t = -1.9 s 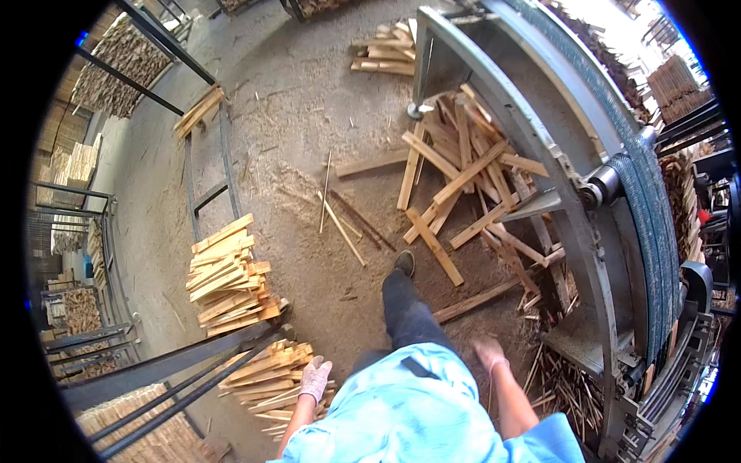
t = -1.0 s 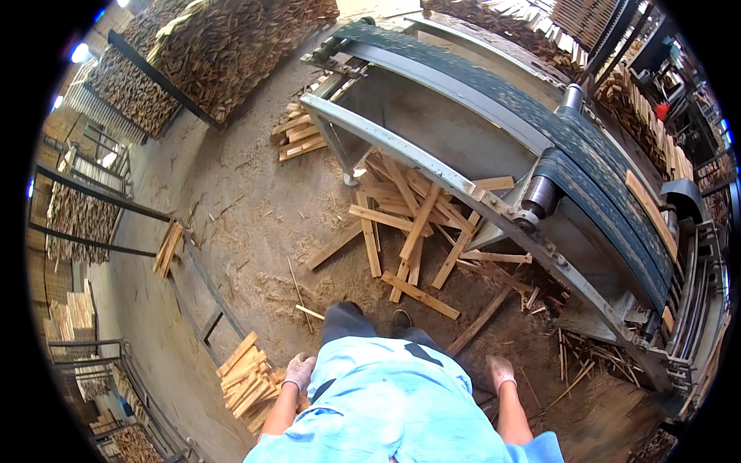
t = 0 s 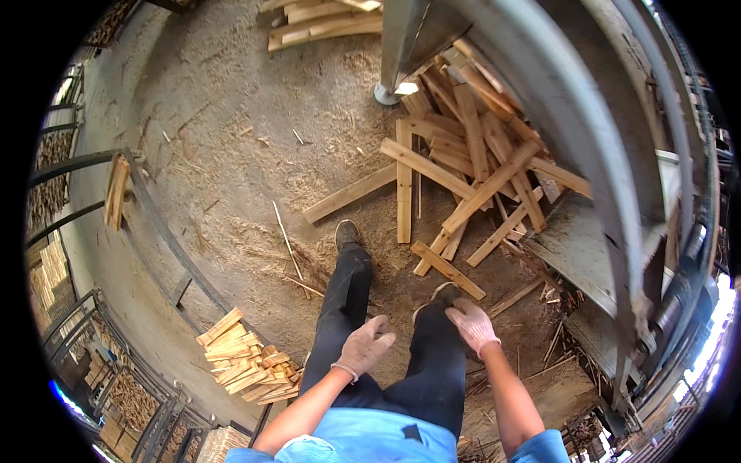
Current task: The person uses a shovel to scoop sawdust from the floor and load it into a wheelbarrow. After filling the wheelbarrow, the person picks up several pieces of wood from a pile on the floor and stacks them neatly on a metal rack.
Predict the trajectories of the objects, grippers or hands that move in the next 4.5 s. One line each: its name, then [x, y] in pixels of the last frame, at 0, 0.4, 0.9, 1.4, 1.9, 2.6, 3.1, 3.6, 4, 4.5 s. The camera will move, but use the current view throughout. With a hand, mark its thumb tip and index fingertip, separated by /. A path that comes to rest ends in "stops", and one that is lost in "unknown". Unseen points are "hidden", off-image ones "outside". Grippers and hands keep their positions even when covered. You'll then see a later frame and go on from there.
dark bark-edged strip: [418, 185] [420, 170] [380, 252] [376, 238] [363, 231] [362, 229] [371, 230] [369, 239] [366, 233] [376, 230]
pale knotted plank: [426, 168] [426, 168] [426, 168] [426, 168] [406, 155] [342, 169] [339, 177] stops
tan wooden plank: [491, 185] [491, 185] [491, 185] [495, 169] [409, 155] [348, 168] hidden hidden hidden hidden
straight pale plank: [404, 179] [404, 179] [404, 179] [404, 179] [404, 179] [355, 170] [347, 164] stops
golden knotted plank: [448, 270] [448, 270] [448, 270] [448, 270] [448, 270] [448, 270] [449, 264] [394, 191] [378, 167] [378, 167]
long tan plank: hidden hidden [509, 164] [509, 164] [509, 164] [509, 164] [509, 164] [509, 164] [503, 142] [470, 202]
left hand: [392, 336]/[385, 319] [407, 289]/[401, 277] [391, 277]/[393, 276] [383, 280]/[383, 276] [377, 275]/[377, 273] [367, 266]/[365, 264] [373, 266]/[368, 266] [369, 270]/[366, 266] [370, 268]/[368, 264] [378, 265]/[377, 263]
right hand: [450, 311]/[457, 302] [416, 189]/[423, 194] [401, 340]/[406, 339] [463, 199]/[491, 204] [432, 191]/[446, 185] [349, 214]/[371, 199] [442, 273]/[457, 262] [371, 202]/[389, 192] [506, 164]/[533, 153] [456, 218]/[464, 219]

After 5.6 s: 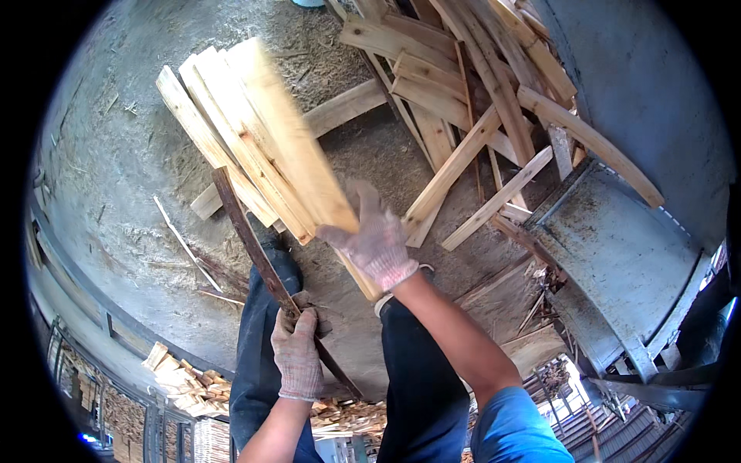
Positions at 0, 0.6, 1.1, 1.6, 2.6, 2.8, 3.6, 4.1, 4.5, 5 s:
wide tan plank: [310, 168] [247, 148] hidden hidden hidden hidden hidden hidden hidden hidden
light yellow plank: [454, 168] [403, 226] [281, 101] stops
thin pale strip: hidden hidden hidden [341, 125] [242, 261] [244, 257] [247, 258] [234, 266] [237, 258] [229, 262]
broad pale plank: [431, 130] [431, 130] [431, 130] [431, 130] [380, 119] [326, 116] [272, 181] [272, 181] [272, 181] hidden
slim tan plank: hidden hidden hidden [480, 193] [480, 193] [480, 193] [456, 185] [271, 161] [271, 161] hidden
pair of long planks: hidden [478, 79] [478, 79] [478, 79] [478, 79] [478, 79] [478, 79] [477, 69] [466, 100] [266, 176]
narrow yellow strip: hidden hidden hidden hidden hidden hidden hidden hidden [444, 85] [446, 106]
right hand: [347, 216]/[384, 183] [379, 245]/[398, 238] [339, 119]/[361, 113] [379, 193]/[390, 188] [372, 187]/[400, 180] [334, 221]/[361, 202] [443, 197]/[457, 190] [440, 89]/[484, 80] [435, 120]/[469, 126] [434, 149]/[463, 146]

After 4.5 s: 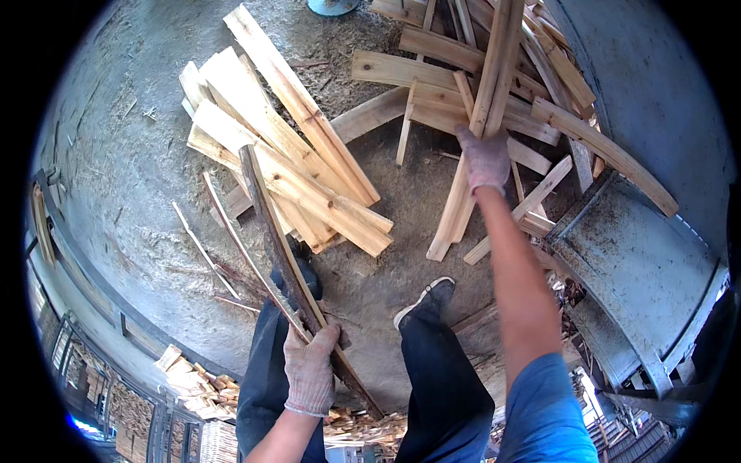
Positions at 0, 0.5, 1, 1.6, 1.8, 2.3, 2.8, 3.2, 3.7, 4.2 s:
dark bark-edged strip: [299, 289] [292, 291] [299, 290] [287, 288] [286, 288] [295, 287] [274, 296] [265, 341] [166, 311] hidden
thin pale strip: [257, 269] [249, 274] [259, 268] [242, 274] [242, 272] [255, 271] [246, 275] [196, 325] [163, 304] [182, 269]
pair of long planks: [489, 110] [288, 185] stops
narrow yellow strip: [465, 95] [468, 116] [352, 111] [333, 164] [416, 83] [439, 51] [275, 236] [214, 300] [157, 294] [192, 253]
wide grainy plank: [423, 73] [423, 73] [423, 73] [423, 73] [423, 73] [423, 73] [423, 73] [423, 73] [401, 102] [420, 92]
left hand: [333, 327]/[326, 309] [332, 327]/[324, 315] [335, 325]/[328, 311] [326, 324]/[317, 306] [328, 328]/[320, 308] [336, 332]/[329, 312] [329, 319]/[315, 301] [245, 325]/[237, 308] [158, 291]/[146, 290] [455, 423]/[454, 375]
right hand: [457, 131]/[491, 136] [456, 160]/[486, 157] [371, 144]/[383, 135] [331, 168]/[345, 167] [429, 131]/[436, 120] [470, 103]/[479, 88] [318, 316]/[318, 282] [374, 215]/[393, 154] [441, 97]/[474, 46] [431, 147]/[438, 81]

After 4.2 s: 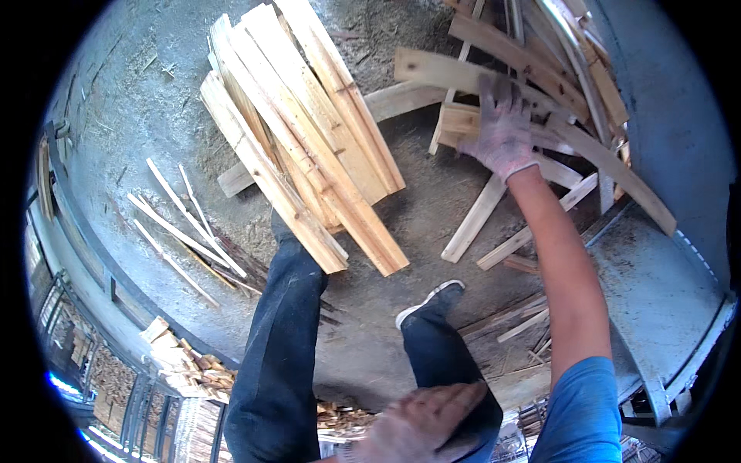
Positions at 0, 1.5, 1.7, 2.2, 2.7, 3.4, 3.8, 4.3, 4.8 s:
wide grainy plank: [475, 79] [336, 95] [287, 129] [287, 129] [287, 129] [287, 129] [287, 129] hidden hidden
bunch of knotted planks: [504, 139] [504, 139] [504, 139] [496, 163] [488, 157] [489, 180] [484, 185] [311, 131] [312, 127]
narrow whitish plank: [476, 214] [476, 214] [476, 214] [476, 214] [476, 214] [476, 214] [476, 214] [476, 214] [500, 192]
left hand: [465, 437]/[471, 385] [441, 386]/[435, 350] [435, 383]/[430, 347] [437, 393]/[431, 358] [436, 389]/[428, 357] [441, 385]/[433, 352] [449, 387]/[441, 354] [445, 385]/[442, 353] [442, 394]/[436, 357]
right hand: [467, 142]/[485, 75] [356, 110]/[381, 89] [337, 112]/[375, 82] [496, 179]/[504, 136] [498, 169]/[509, 140] [495, 189]/[485, 162] [495, 191]/[488, 169] [266, 91]/[324, 52] [459, 226]/[478, 232]

